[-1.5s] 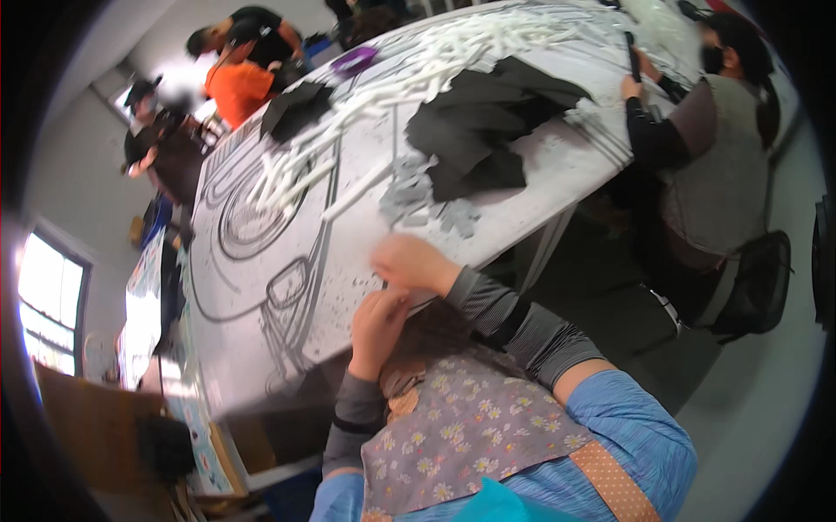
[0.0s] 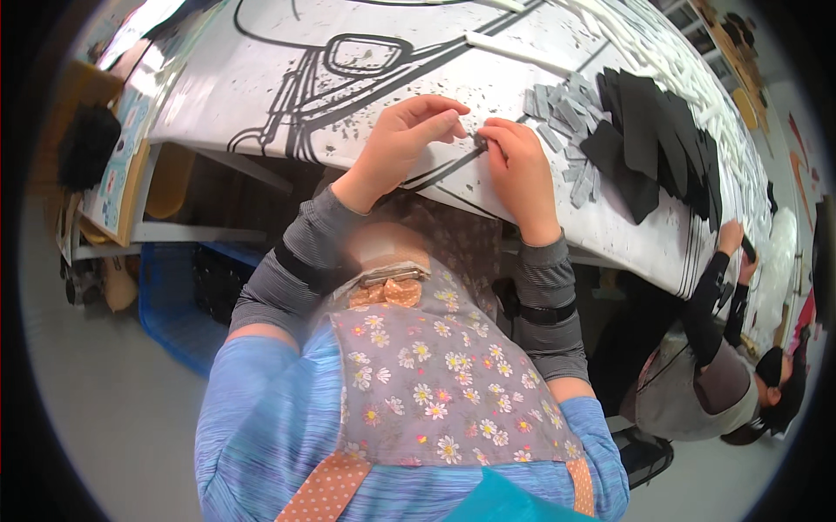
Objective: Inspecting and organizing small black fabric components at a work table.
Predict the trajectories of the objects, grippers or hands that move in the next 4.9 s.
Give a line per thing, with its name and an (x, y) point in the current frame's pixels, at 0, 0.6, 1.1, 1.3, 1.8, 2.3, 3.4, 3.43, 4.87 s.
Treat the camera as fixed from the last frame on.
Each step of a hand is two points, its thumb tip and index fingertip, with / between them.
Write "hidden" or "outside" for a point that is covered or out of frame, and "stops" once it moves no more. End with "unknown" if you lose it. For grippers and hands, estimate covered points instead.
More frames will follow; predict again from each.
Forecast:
small gray strip piece: (479, 140) (516, 145) (517, 136) (521, 135) (523, 137) (522, 138) (503, 146) (503, 147) (514, 142)
left hand: (448, 115)/(463, 110) (489, 124)/(502, 123) (494, 122)/(508, 120) (498, 119)/(510, 121) (503, 128)/(511, 129) (498, 130)/(507, 130) (491, 142)/(499, 137) stops
right hand: (493, 143)/(485, 133) (507, 135)/(506, 129) (509, 130)/(511, 129) (513, 127)/(513, 123) (515, 128)/(520, 128) (517, 131)/(519, 119) unknown

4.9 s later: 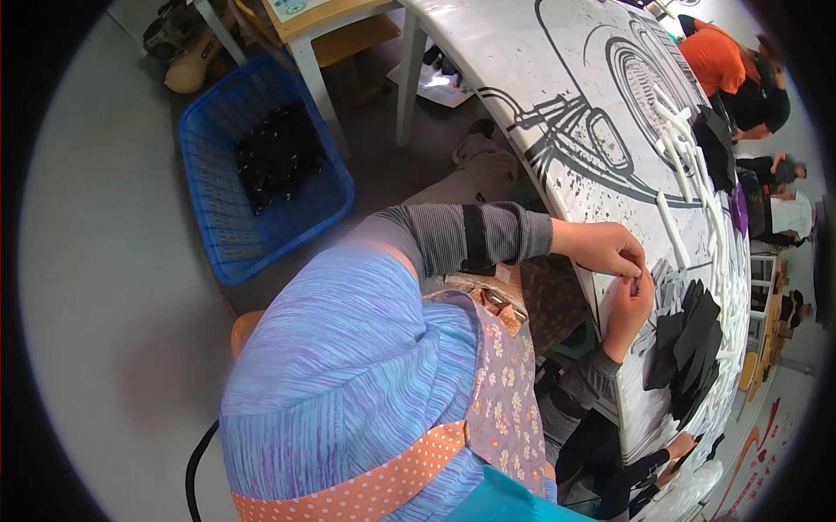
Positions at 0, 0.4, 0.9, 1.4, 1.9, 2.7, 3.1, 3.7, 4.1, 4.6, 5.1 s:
small gray strip piece: (635, 284) (634, 285) (634, 286) (634, 285) (633, 286) (615, 263) stops
left hand: (634, 276)/(635, 274) (634, 277)/(635, 276) (633, 277)/(635, 277) (633, 276)/(635, 276) (632, 278)/(633, 277) (609, 270)/(612, 271) (608, 247)/(612, 251) (611, 233)/(616, 237) (609, 234)/(614, 237) (606, 246)/(609, 250) (607, 254)/(610, 257)
right hand: (628, 272)/(634, 260) (627, 272)/(633, 261) (626, 273)/(632, 262) (626, 272)/(633, 261) (626, 274)/(633, 262) (617, 270)/(620, 265) (618, 265)/(619, 261) (615, 258)/(613, 258) (615, 260)/(613, 260) (613, 263)/(614, 261) (615, 269)/(618, 263)

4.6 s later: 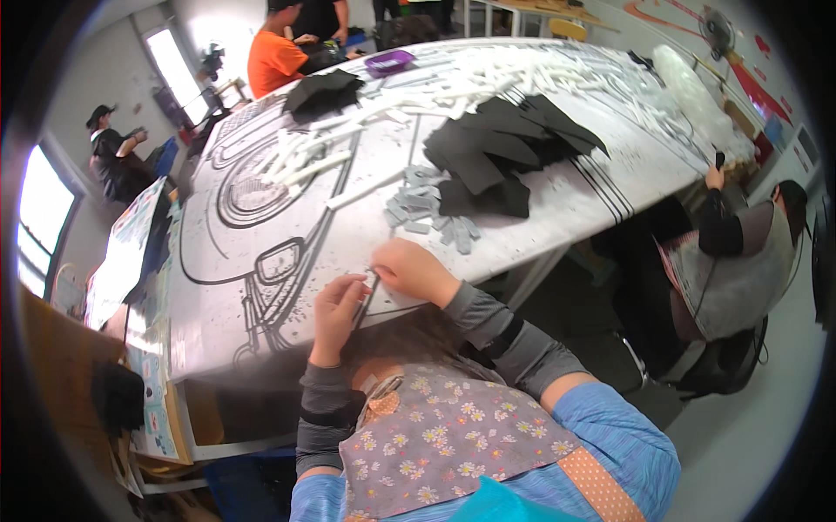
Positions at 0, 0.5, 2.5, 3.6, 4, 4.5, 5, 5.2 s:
left hand: (358, 285)/(364, 278) (366, 283)/(372, 276) (369, 285)/(375, 276) stops

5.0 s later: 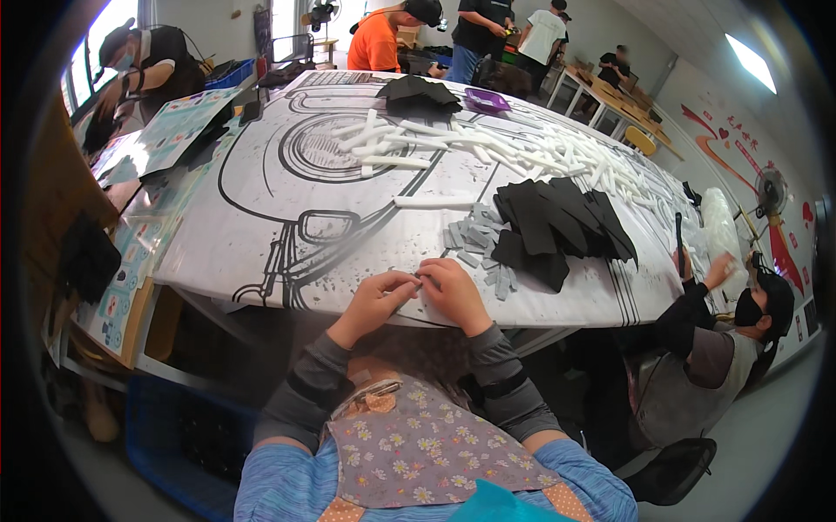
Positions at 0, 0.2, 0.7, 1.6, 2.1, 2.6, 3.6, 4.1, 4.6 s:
small gray strip piece: (418, 278) (419, 277) (439, 280) stops

